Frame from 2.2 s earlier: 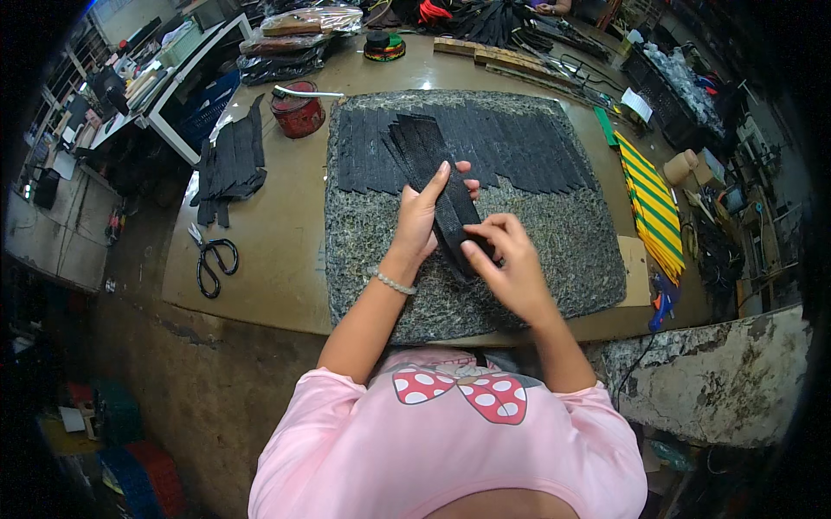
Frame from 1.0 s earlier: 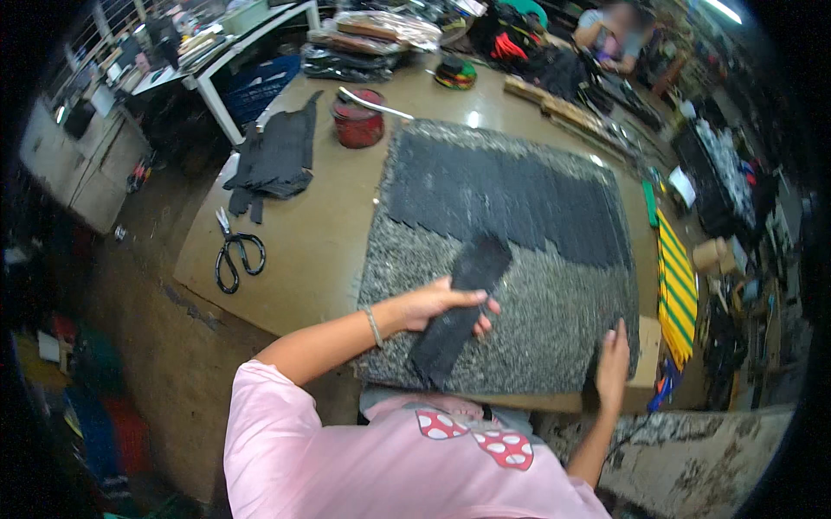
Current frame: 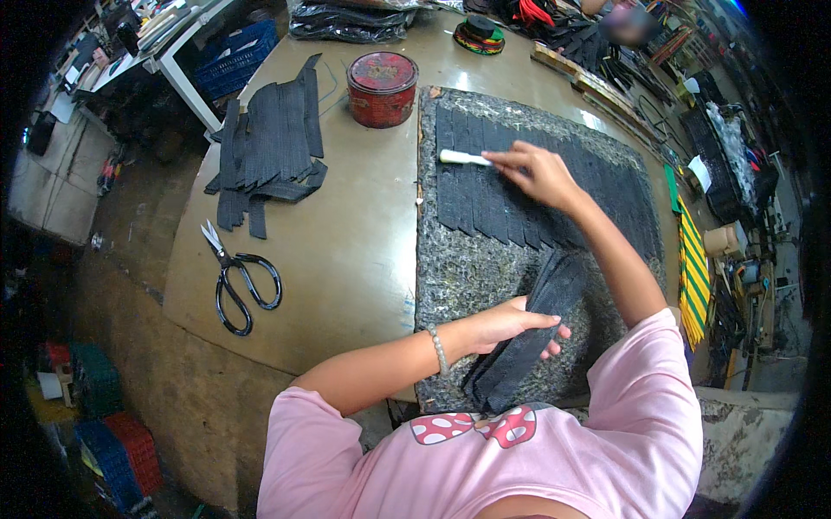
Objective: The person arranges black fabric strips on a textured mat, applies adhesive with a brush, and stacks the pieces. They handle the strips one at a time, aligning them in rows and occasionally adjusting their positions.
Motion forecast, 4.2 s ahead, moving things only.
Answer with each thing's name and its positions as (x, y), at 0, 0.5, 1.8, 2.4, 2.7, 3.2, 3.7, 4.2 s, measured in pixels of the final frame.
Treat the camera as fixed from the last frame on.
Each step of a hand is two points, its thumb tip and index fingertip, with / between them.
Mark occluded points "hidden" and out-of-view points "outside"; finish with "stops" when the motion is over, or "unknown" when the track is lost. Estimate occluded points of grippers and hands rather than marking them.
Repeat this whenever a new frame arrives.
stack of black fabric strips: (526, 332) (535, 341) (486, 268) (469, 243) (469, 245) (479, 266) stops
white-handled brush: (478, 160) (502, 189) (575, 189) (599, 211) (585, 215) (599, 200) (648, 216) (649, 260)
left hand: (559, 319)/(563, 324) (562, 341)/(565, 345) (484, 223)/(502, 197) (458, 194)/(472, 167) (456, 195)/(470, 168) (470, 220)/(487, 192) (472, 219)/(497, 197) (472, 223)/(497, 201)
right hand: (504, 174)/(485, 155) (535, 208)/(516, 188) (595, 207)/(585, 192) (613, 226)/(605, 210) (610, 228)/(595, 218) (621, 215)/(610, 203) (658, 235)/(653, 222) (661, 270)/(655, 260)

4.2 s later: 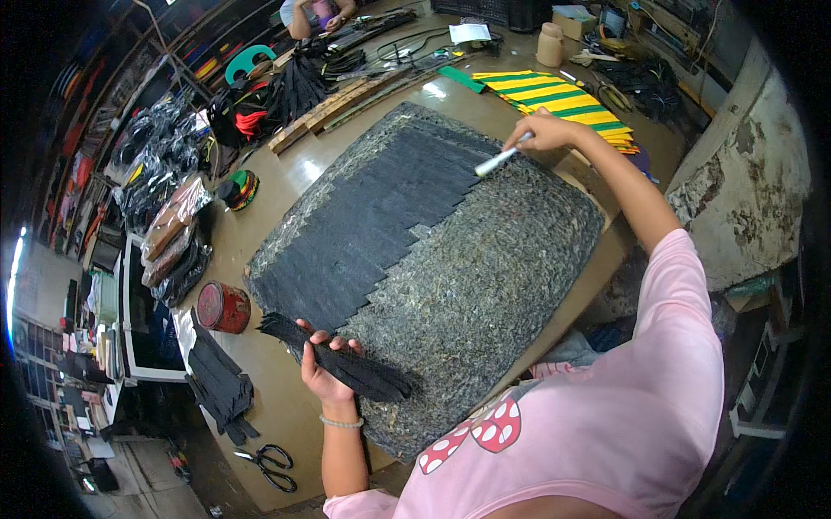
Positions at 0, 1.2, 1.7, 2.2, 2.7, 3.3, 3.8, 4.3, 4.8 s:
stack of black fabric strips: (338, 362) (341, 353) (358, 349) (381, 367) (381, 370) (383, 366) (398, 356) (273, 415) (266, 397)
white-handled brush: (501, 157) (394, 149) (534, 180) (523, 179) (499, 170) (491, 165) (496, 129) (201, 299) (202, 319)
grey textured mat: (418, 262) (418, 262) (406, 257) (406, 264) (397, 264) (409, 257) (402, 259) (381, 281) (381, 281)
left hand: (304, 346)/(297, 323) (314, 338)/(309, 314) (331, 331)/(330, 311) (360, 348)/(379, 337) (356, 351)/(362, 336) (359, 348)/(361, 331) (377, 337)/(395, 321) (241, 409)/(228, 385) (237, 395)/(231, 381)
right hand: (518, 151)/(504, 151) (412, 141)/(406, 133) (547, 194)/(547, 170) (533, 202)/(534, 176) (510, 187)/(509, 163) (504, 180)/(501, 163) (507, 143)/(502, 136) (223, 289)/(216, 285) (233, 270)/(238, 264)

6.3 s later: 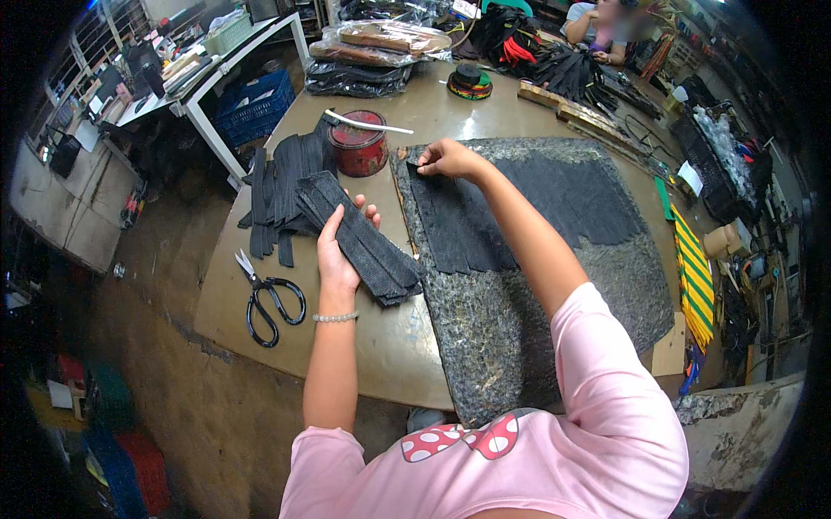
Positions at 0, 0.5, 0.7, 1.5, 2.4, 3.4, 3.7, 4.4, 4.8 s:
stack of black fabric strips: (360, 239) (363, 238) (374, 240) (388, 247) (387, 246) (426, 247) (466, 263) (441, 258) (435, 253)
black fabric strip: (430, 217) (437, 225) (496, 274) hidden hidden hidden hidden hidden hidden
black fabric strip: hidden hidden (462, 218) (462, 218) (462, 224) (614, 348) (524, 280) hidden hidden
black fabric strip: hidden hidden hidden hidden hidden (537, 251) (504, 231) (482, 218) (498, 206)
left hand: (338, 209)/(343, 194) (344, 207)/(359, 195) (346, 202)/(380, 197) (381, 221)/(410, 218) (371, 213)/(406, 214) (395, 203)/(451, 214) (462, 224)/(496, 231) (439, 227)/(459, 235) (431, 221)/(456, 230)
right hand: (419, 175)/(421, 169) (439, 192)/(433, 173) (524, 241)/(519, 225) (449, 157)/(449, 151) (439, 177)/(443, 170) (587, 238)/(560, 187) (463, 191)/(456, 171) (469, 175)/(466, 162) (489, 175)/(484, 166)

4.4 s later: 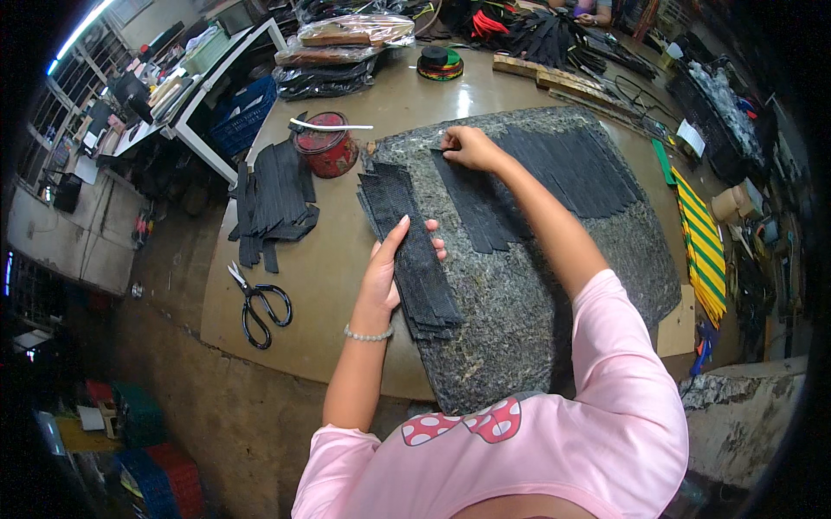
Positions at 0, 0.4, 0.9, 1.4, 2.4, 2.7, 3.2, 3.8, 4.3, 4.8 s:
stack of black fabric strips: (409, 250) (404, 246) (426, 260) (437, 263) (433, 252) (446, 265) (437, 258) (438, 257) (445, 262) (447, 267)
black fabric strip: (464, 201) (466, 190) (485, 295) hidden hidden hidden hidden hidden hidden hidden
black fabric strip: hidden hidden hidden (494, 192) (523, 253) (458, 265) hidden hidden hidden hidden
black fabric strip: hidden hidden hidden hidden hidden hidden (520, 182) (524, 189) (578, 360) hidden
left hand: (403, 220)/(427, 225) (395, 214)/(423, 220) (395, 216)/(448, 214) (431, 230)/(460, 239) (405, 214)/(453, 225) (419, 227)/(464, 228) (437, 237)/(465, 237) (437, 233)/(456, 235) (414, 218)/(468, 234) (456, 250)/(468, 253)
right hand: (446, 159)/(442, 145) (453, 159)/(450, 149) (455, 192)/(440, 169) (471, 123)/(469, 115) (536, 174)/(513, 143) (429, 190)/(421, 174) (490, 134)/(487, 125) (497, 145)/(499, 136) (585, 201)/(567, 156) (475, 137)/(469, 131)

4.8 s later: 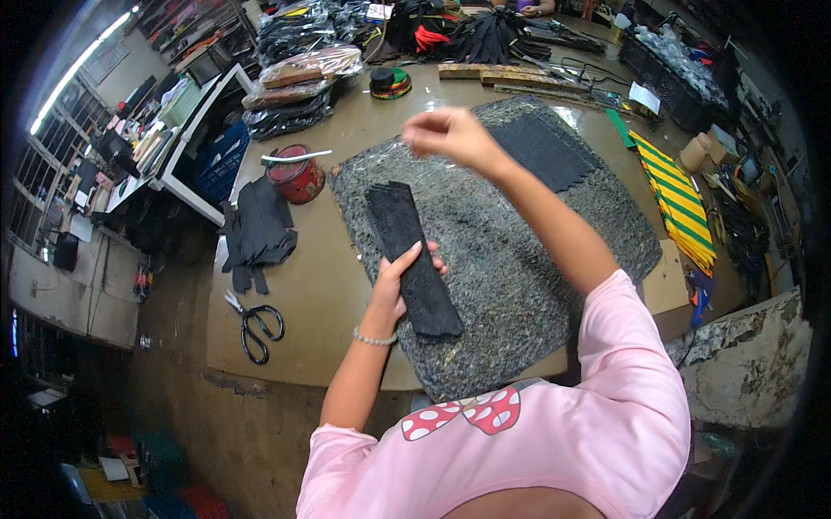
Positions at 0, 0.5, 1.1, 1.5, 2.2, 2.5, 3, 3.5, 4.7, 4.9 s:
stack of black fabric strips: (412, 262) (406, 258) (406, 257) (412, 255) (401, 254) (398, 254) (399, 237) (500, 252) (461, 250) (462, 250)
black fabric strip: hidden (488, 172) (489, 168) (482, 200) hidden hidden hidden hidden hidden hidden
black fabric strip: hidden hidden hidden hidden (514, 164) (513, 164) (521, 145) (510, 241) hidden hidden
left hand: (416, 245)/(429, 246) (398, 244)/(412, 229) (396, 237)/(423, 236) (384, 224)/(430, 232) (393, 235)/(416, 236) (388, 237)/(413, 237) (380, 212)/(416, 215) (494, 219)/(521, 228) (449, 232)/(474, 236) (447, 231)/(480, 235)
right hand: (414, 141)/(410, 137) (458, 135)/(459, 127) (462, 137)/(455, 125) (462, 125)/(441, 85) (479, 125)/(473, 117) (483, 137)/(483, 128) (519, 105)/(497, 69) (484, 167)/(475, 146) (503, 137)/(500, 125) (510, 124)/(506, 114)

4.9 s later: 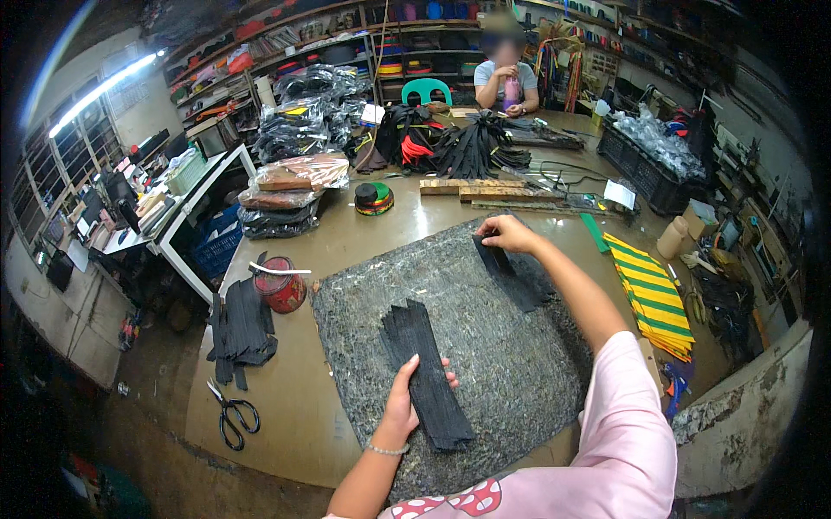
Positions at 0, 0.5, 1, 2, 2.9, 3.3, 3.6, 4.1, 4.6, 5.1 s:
stack of black fabric strips: (425, 375) (424, 372) (433, 386) (433, 383) (428, 379) (424, 372) (434, 379) (441, 386) (433, 381) (434, 384)
black fabric strip: (504, 274) (527, 373) (438, 379) hidden hidden hidden hidden hidden hidden hidden
black fabric strip: hidden hidden (523, 271) hidden (518, 265) (533, 268) (465, 416) (446, 384) hidden hidden
left hand: (411, 357)/(442, 361) (407, 350)/(438, 354) (433, 370)/(444, 371) (432, 369)/(450, 374) (425, 361)/(446, 368) (414, 353)/(442, 362) (412, 351)/(449, 353) (431, 366)/(456, 368) (436, 377)/(450, 376) (437, 382)/(450, 377)
right hand: (483, 244)/(479, 234) (540, 328)/(520, 241) (420, 326)/(409, 292) (494, 242)/(489, 239) (494, 235)/(493, 230) (531, 230)/(522, 221) (459, 332)/(446, 321) (434, 318)/(430, 308) (516, 233)/(524, 232) (511, 243)/(526, 240)

